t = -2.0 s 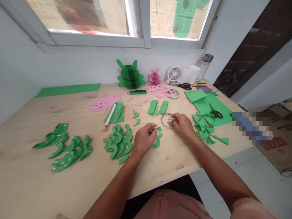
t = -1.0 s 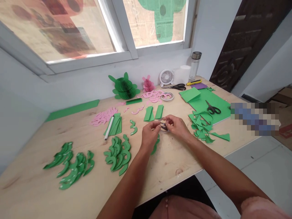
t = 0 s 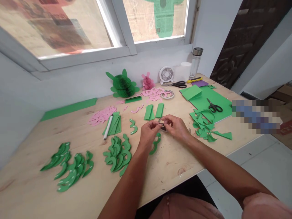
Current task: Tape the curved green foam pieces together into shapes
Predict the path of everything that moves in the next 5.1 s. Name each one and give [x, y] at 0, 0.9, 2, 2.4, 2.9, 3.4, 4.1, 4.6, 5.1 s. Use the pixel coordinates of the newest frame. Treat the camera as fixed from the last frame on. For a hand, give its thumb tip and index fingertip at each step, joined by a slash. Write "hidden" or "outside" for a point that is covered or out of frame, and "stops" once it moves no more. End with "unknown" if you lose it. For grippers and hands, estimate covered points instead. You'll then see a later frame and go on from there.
right hand: [166, 125]/[161, 121] [166, 126]/[160, 122] [165, 126]/[160, 122] [166, 126]/[160, 121] [170, 123]/[166, 119] [165, 123]/[163, 122] [161, 125]/[162, 126] stops

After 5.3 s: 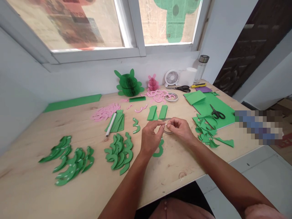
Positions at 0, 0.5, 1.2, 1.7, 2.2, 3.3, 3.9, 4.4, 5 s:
curved green foam piece: [160, 147] [160, 147] [160, 147] [159, 146] [152, 129] [151, 128] stops
left hand: [164, 126]/[167, 125] [163, 126]/[166, 125] [158, 124]/[157, 129] [154, 146]/[154, 150] [152, 130]/[151, 135] [158, 136]/[157, 137] [157, 135]/[157, 136] stops
right hand: [167, 126]/[168, 128] [167, 126]/[169, 128] [167, 127]/[168, 129] [166, 129]/[167, 130] [161, 138]/[162, 140] [162, 134]/[162, 136] stops

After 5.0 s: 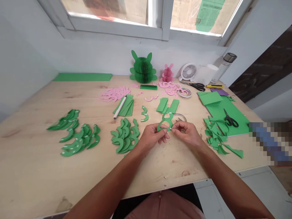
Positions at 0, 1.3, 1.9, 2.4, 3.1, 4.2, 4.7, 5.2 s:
left hand: [170, 131]/[169, 129] [171, 131]/[169, 131] [171, 131]/[169, 131] [171, 132]/[169, 132] [171, 131]/[169, 133] [168, 131]/[167, 132] [171, 133]/[171, 131] [165, 122]/[169, 128]

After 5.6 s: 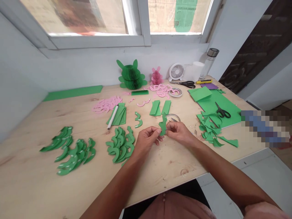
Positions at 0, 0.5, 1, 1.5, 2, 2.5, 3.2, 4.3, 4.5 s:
curved green foam piece: [163, 125] [164, 125] [165, 132] [166, 138] [166, 140] [170, 143] [171, 141] [170, 138] [169, 137]
left hand: [163, 130]/[162, 134] [163, 131]/[162, 136] [166, 134]/[164, 139] [166, 134]/[165, 140] [162, 134]/[163, 133] [166, 143]/[169, 144] [169, 144]/[170, 144] [172, 150]/[174, 143] [173, 150]/[171, 146]
right hand: [163, 134]/[166, 135] [166, 128]/[166, 128] [164, 128]/[171, 133] [166, 125]/[168, 131] [166, 128]/[169, 133] [166, 130]/[166, 132] [168, 129]/[164, 126] stops

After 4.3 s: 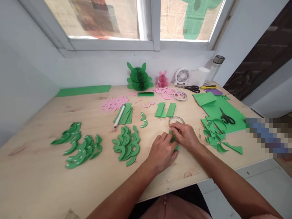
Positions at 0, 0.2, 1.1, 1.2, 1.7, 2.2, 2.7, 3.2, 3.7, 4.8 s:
small thread snips: hidden hidden [181, 127] [181, 127] [180, 126] [180, 126] [182, 128] [181, 127] [188, 120] [190, 119]
thin roll of double-sided tape: [177, 123] [177, 123] [177, 123] [177, 123] [177, 123] [177, 123] [177, 123] [177, 123] [177, 125] [173, 116]
left hand: [176, 152]/[178, 146] [176, 152]/[175, 148] [174, 146]/[173, 147] [173, 144]/[172, 146] [171, 142]/[171, 145] [171, 142]/[172, 143] [169, 141]/[172, 141] [170, 139]/[172, 141] [177, 134]/[179, 134] [173, 120]/[171, 122]
right hand: [173, 129]/[168, 128] [173, 129]/[169, 128] [182, 120]/[179, 119] [183, 120]/[180, 118] [181, 122]/[179, 121] [183, 122]/[181, 120] [183, 126]/[185, 126] [182, 130]/[182, 128] [188, 119]/[188, 122] [192, 112]/[185, 119]

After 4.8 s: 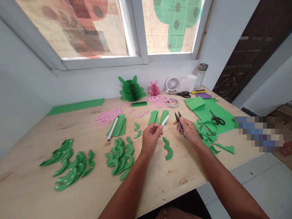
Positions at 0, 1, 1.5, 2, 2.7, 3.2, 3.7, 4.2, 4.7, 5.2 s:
small thread snips: [180, 124] [173, 125] [173, 125] [173, 125] [177, 123] [178, 124] [177, 124] [167, 135] [164, 140] [164, 141]
thin roll of double-sided tape: [164, 123] [165, 125] [166, 125] [166, 125] [167, 126] [166, 128] [172, 128] stops
small white piece of tape: hidden hidden hidden hidden [171, 117] [173, 117] [173, 118] [160, 130] [158, 134] [157, 136]
left hand: [163, 127]/[162, 129] [165, 128]/[165, 131] [165, 129]/[165, 131] [166, 129]/[165, 131] [167, 130]/[167, 132] [173, 134]/[174, 136] [168, 131]/[171, 131] [154, 129]/[156, 130] [156, 132]/[157, 136] [157, 136]/[157, 138]
right hand: [180, 117]/[175, 124] [173, 124]/[170, 132] [173, 125]/[171, 132] [172, 125]/[170, 131] [173, 125]/[174, 128] [174, 126]/[175, 126] [173, 127]/[174, 127] [163, 139]/[168, 139] [162, 143]/[167, 142] [162, 145]/[167, 143]

